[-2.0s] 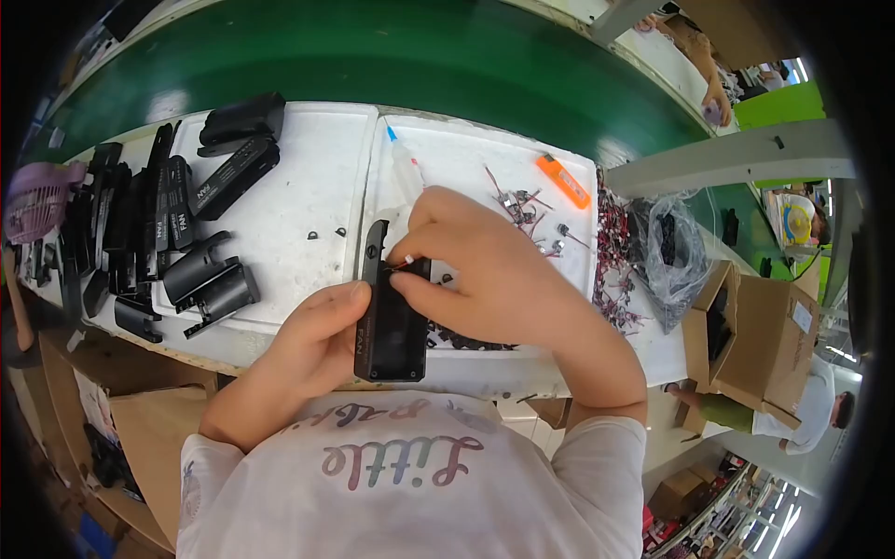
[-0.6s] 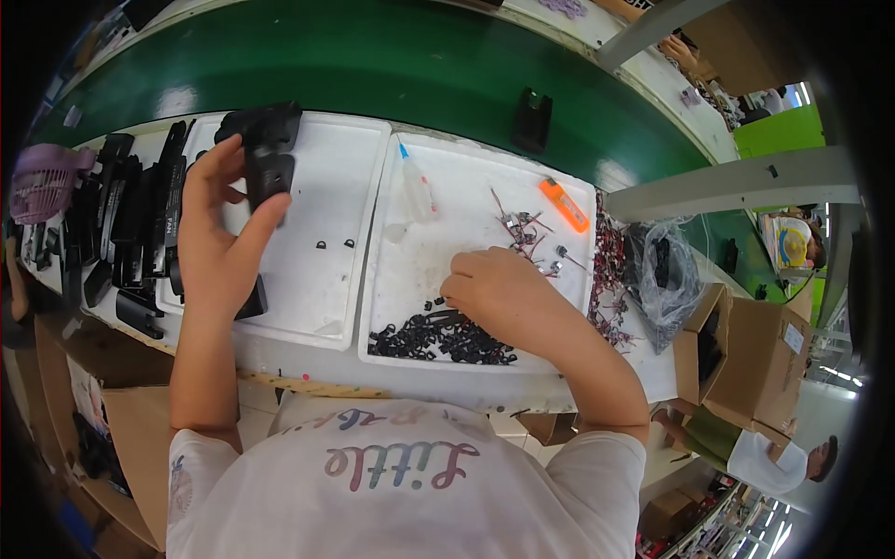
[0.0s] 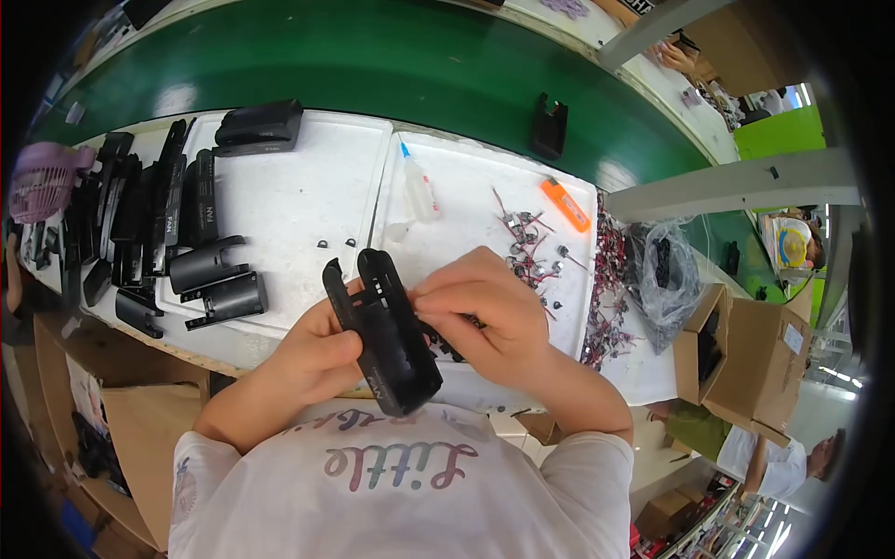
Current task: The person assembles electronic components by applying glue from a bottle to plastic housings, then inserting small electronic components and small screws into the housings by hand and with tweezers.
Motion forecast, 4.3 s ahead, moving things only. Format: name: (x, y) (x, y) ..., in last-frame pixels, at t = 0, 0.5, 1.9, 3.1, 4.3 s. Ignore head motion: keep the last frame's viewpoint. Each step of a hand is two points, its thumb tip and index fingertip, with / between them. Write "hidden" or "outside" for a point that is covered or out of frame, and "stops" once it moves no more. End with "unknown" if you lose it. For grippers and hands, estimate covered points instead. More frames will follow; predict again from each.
black plastic fan housing: (387, 335) (392, 341) (400, 324) (372, 345) (361, 338)
glue bottle with blue nozzle: (418, 186) (418, 186) (418, 186) (503, 323) (457, 174)
left hand: (351, 340)/(404, 284) (384, 370)/(408, 290) (405, 360)/(394, 272) (361, 340)/(400, 295) (350, 299)/(382, 281)
right hand: (433, 312)/(428, 303) (464, 332)/(449, 311) (413, 291)/(426, 274) (443, 354)/(447, 297) (477, 187)/(450, 158)

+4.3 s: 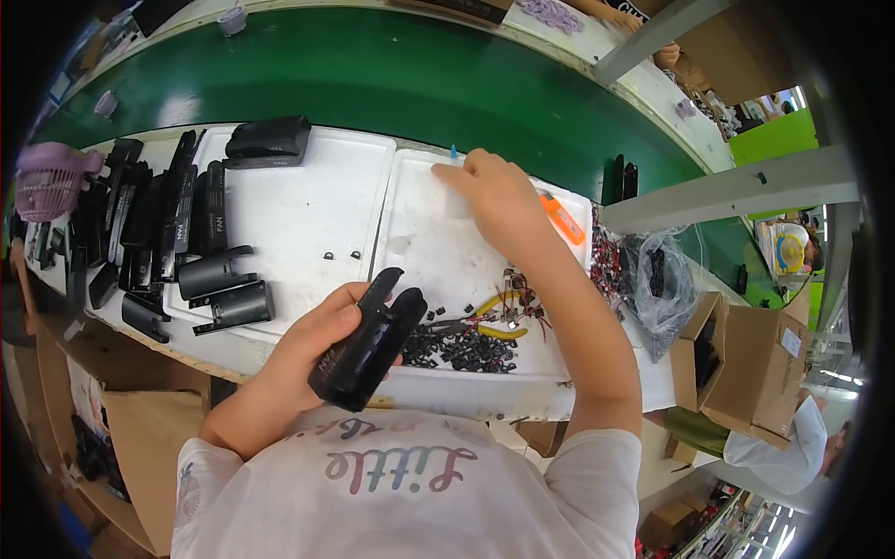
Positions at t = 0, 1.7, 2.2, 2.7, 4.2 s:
black plastic fan housing: (365, 344) (358, 310) (356, 316) (367, 345) (333, 269)
left hand: (355, 306)/(385, 290) (363, 352)/(400, 290) (394, 366)/(396, 290) (413, 378)/(401, 303) (345, 296)/(354, 276)
right hand: (475, 201)/(449, 174) (437, 293)/(438, 287) (441, 327)/(444, 311) (430, 323)/(435, 313) (420, 245)/(422, 235)

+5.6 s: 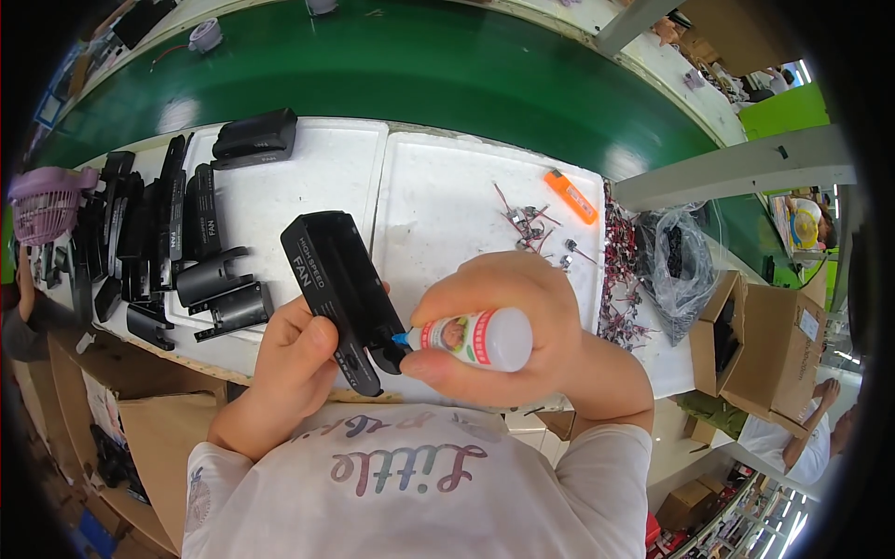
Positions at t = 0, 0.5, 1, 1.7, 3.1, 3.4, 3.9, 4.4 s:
black plastic fan housing: (343, 296) (342, 293) (300, 302) (367, 316) (365, 310) (347, 288) (387, 327) (381, 324)
glue bottle with blue nozzle: (473, 338) (472, 335) (468, 168) (404, 184) stops
small electronic component with red wires: hidden hidden hidden (507, 205) (421, 336) (416, 315) (399, 307) hidden
left hand: (312, 330)/(373, 289) (314, 324)/(374, 285) (335, 333)/(318, 241) (317, 296)/(359, 256) (397, 337)/(392, 281) (395, 321)/(368, 254) (421, 373)/(410, 307) (421, 371)/(410, 303)
right hand: (422, 363)/(423, 318) (422, 355)/(425, 314) (479, 168)/(460, 145) (514, 214)/(521, 209) (421, 346)/(408, 319) (420, 332)/(424, 315) (431, 318)/(416, 309) (429, 329)/(412, 305)

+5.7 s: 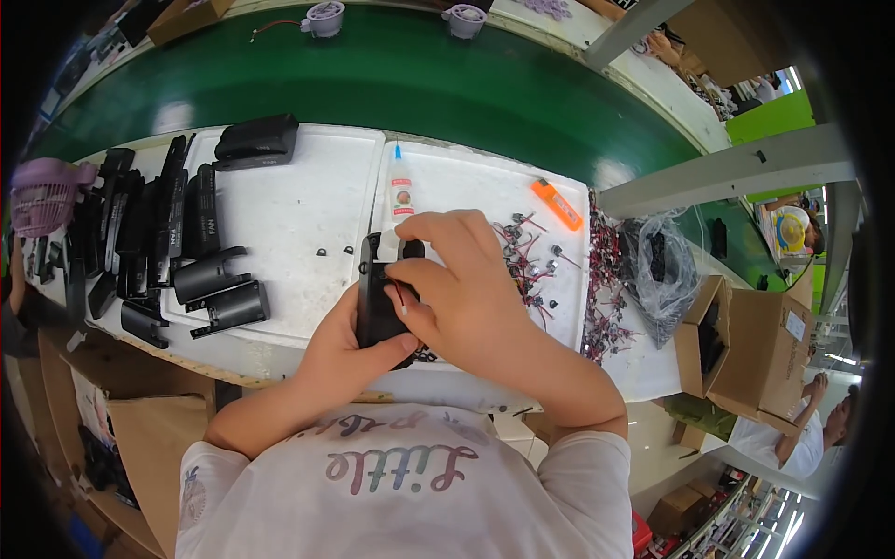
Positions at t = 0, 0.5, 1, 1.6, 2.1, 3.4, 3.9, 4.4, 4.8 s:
black plastic fan housing: (383, 300) (379, 294) (497, 123) (618, 173) stops
black plastic fan housing: (259, 137) (259, 137) (259, 137) (224, 93) (344, 291) (364, 325) (391, 366) (338, 282) (341, 293)
glue bottle with blue nozzle: (401, 187) (401, 187) (401, 187) (401, 187) (401, 187) (401, 187) (401, 187) (401, 187) (445, 185)
small electronic component with red wires: (396, 289) (381, 273) hidden hidden hidden hidden hidden hidden hidden
left hand: (411, 338)/(403, 289) (365, 293)/(398, 281) (234, 150)/(250, 96) (222, 127)/(208, 81) (309, 284)/(364, 280) (377, 382)/(372, 287) (410, 406)/(389, 323) (307, 277)/(347, 278) (307, 297)/(350, 284)
right hand: (409, 294)/(399, 270) (411, 363)/(402, 347) (501, 149)/(505, 140) (488, 254)/(490, 244) (440, 314)/(432, 309) (420, 333)/(426, 322) (431, 325)/(443, 317) (410, 241)/(405, 233) (429, 202)/(437, 175)

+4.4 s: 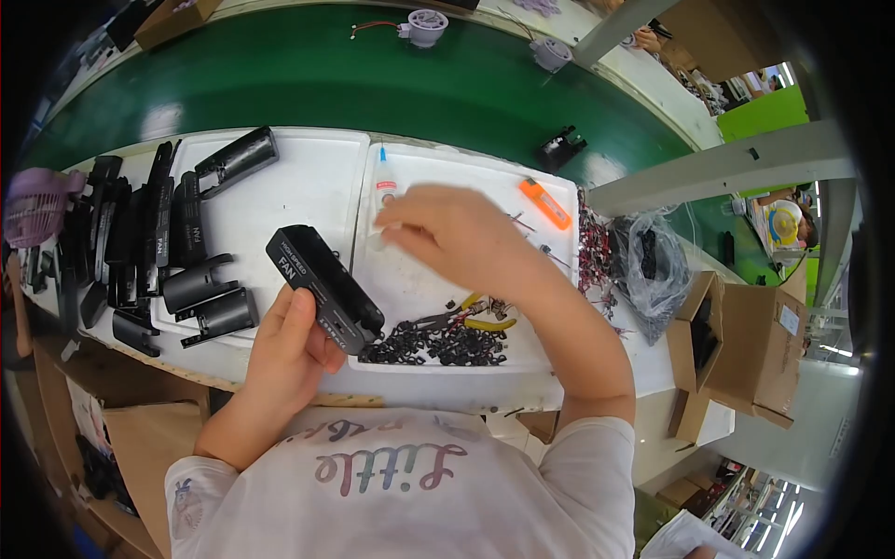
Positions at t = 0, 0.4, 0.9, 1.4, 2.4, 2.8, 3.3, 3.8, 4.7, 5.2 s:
black plastic fan housing: (324, 288) (327, 299) (334, 306) (339, 308) (337, 307) (313, 310) (352, 305) (341, 323) (360, 321) (371, 328)
glue bottle with blue nozzle: (386, 189) (429, 188) (507, 291) (463, 335) (506, 258) (438, 189) (426, 190) stops
left hand: (293, 283)/(334, 283) (293, 304)/(336, 289) (301, 317)/(346, 292) (304, 327)/(350, 292) (307, 329)/(341, 291) (318, 368)/(299, 258) (299, 315)/(321, 283) (296, 338)/(352, 265) (351, 377)/(355, 268) (396, 379)/(362, 285)
right hand: (396, 244)/(391, 236) (414, 204)/(422, 177) (455, 334)/(453, 283) (401, 364)/(406, 332) (435, 282)/(438, 263) (444, 197)/(427, 181) (461, 303)/(462, 300) (459, 309)/(458, 306) (447, 293)/(446, 284) (386, 324)/(392, 311)

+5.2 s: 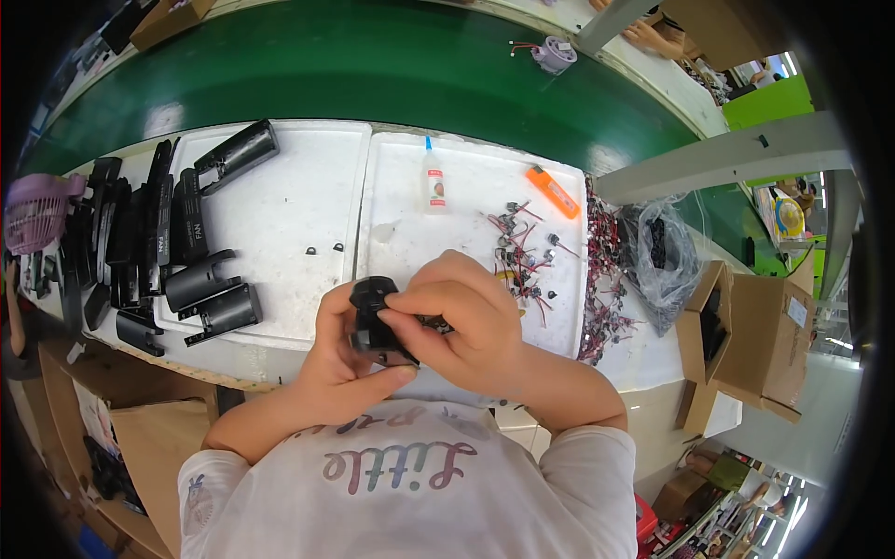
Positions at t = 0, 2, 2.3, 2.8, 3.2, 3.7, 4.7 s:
black plastic fan housing: (378, 321) (352, 320) (369, 336) (371, 346) (371, 345) (373, 337) (370, 329)
glue bottle with blue nozzle: (434, 180) (472, 195) (504, 307) (488, 306) (486, 315) (503, 296) (458, 176)
left hand: (403, 373)/(368, 278) (330, 338)/(363, 298) (348, 367)/(382, 301) (353, 384)/(382, 304) (355, 383)/(383, 303) (350, 374)/(389, 310) (332, 321)/(347, 264)
right hand: (393, 317)/(399, 304) (445, 208)/(444, 185) (443, 329)/(440, 290) (431, 321)/(430, 292) (425, 331)/(431, 298) (451, 319)/(445, 291) (473, 183)/(454, 161)

